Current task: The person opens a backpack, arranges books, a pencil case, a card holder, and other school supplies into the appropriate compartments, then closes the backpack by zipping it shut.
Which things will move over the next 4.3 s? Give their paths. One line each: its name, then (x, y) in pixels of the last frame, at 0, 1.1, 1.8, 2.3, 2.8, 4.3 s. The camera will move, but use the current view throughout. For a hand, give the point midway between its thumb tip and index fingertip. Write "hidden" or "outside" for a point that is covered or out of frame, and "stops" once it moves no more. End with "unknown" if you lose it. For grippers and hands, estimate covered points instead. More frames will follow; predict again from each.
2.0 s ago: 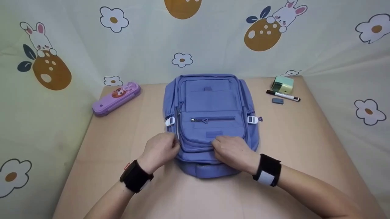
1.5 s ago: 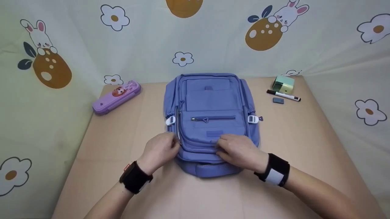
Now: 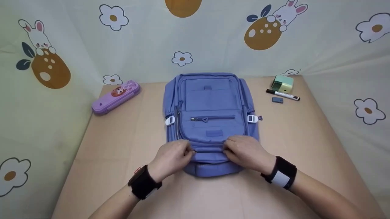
left hand: (190, 154) (206, 157) (207, 160) (214, 158) (208, 155) (222, 152)
right hand: (223, 152) (233, 148) (232, 149) (213, 158) (216, 156) (235, 151)

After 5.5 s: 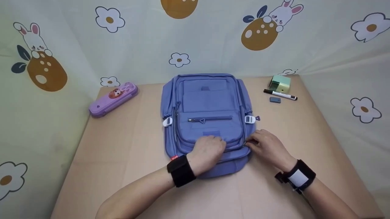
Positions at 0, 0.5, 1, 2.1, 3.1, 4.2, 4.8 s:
left hand: (219, 148) (219, 151) (227, 151) (231, 149) (234, 146) stops
right hand: (245, 145) (244, 147) (245, 145) (247, 133) (247, 126) (244, 106) (246, 112)

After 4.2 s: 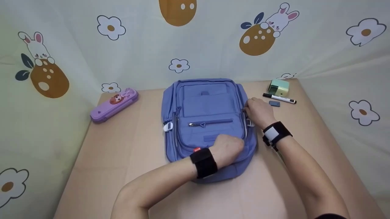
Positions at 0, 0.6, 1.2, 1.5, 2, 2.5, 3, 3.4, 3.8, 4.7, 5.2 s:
left hand: (234, 150) (233, 149) (235, 143) (221, 144) (185, 135) (186, 118) (185, 113) (174, 108) (137, 110) (110, 115) (113, 119)
right hand: (244, 110) (245, 116) (235, 132) (237, 132) (237, 126) (236, 119) (234, 110) stops

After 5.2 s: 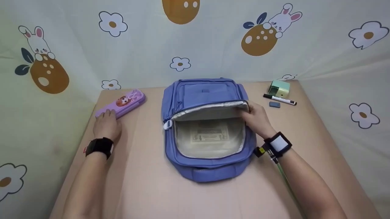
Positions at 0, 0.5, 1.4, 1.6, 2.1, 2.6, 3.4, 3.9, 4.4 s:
purple cartoon pencil case: (121, 105) (129, 113) (135, 104) (140, 98) (190, 136) (213, 136) (203, 125) (200, 119) (195, 132)
left hand: (113, 117) (119, 124) (123, 115) (129, 108) (171, 138) (199, 138) (196, 130) (196, 125) (201, 118)

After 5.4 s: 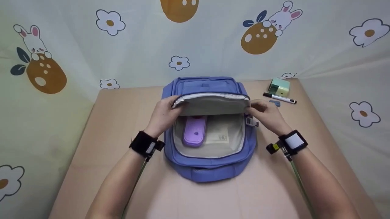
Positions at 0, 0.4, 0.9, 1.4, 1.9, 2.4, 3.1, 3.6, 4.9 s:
mint green pencil sharpener: (279, 88) (279, 88) (278, 86) (279, 87) (283, 92) (281, 92) (274, 90) (239, 125) (219, 126)
white marker with black cap: (280, 98) (280, 98) (280, 98) (280, 98) (256, 100) (263, 101) stops
right hand: (243, 109) (269, 98) (276, 90) (277, 91) (278, 98) (279, 93) (275, 91) (245, 130) (239, 122)

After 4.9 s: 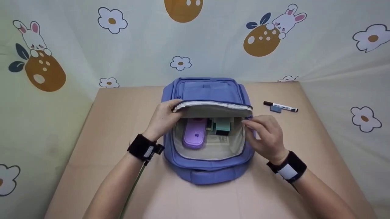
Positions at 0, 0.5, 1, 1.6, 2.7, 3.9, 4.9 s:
left hand: (185, 109) (184, 123) (200, 151) (226, 144) (225, 141) (245, 149) (242, 150)
right hand: (242, 125) (242, 129) (236, 149) (236, 152) (245, 113) (246, 119) (249, 136)

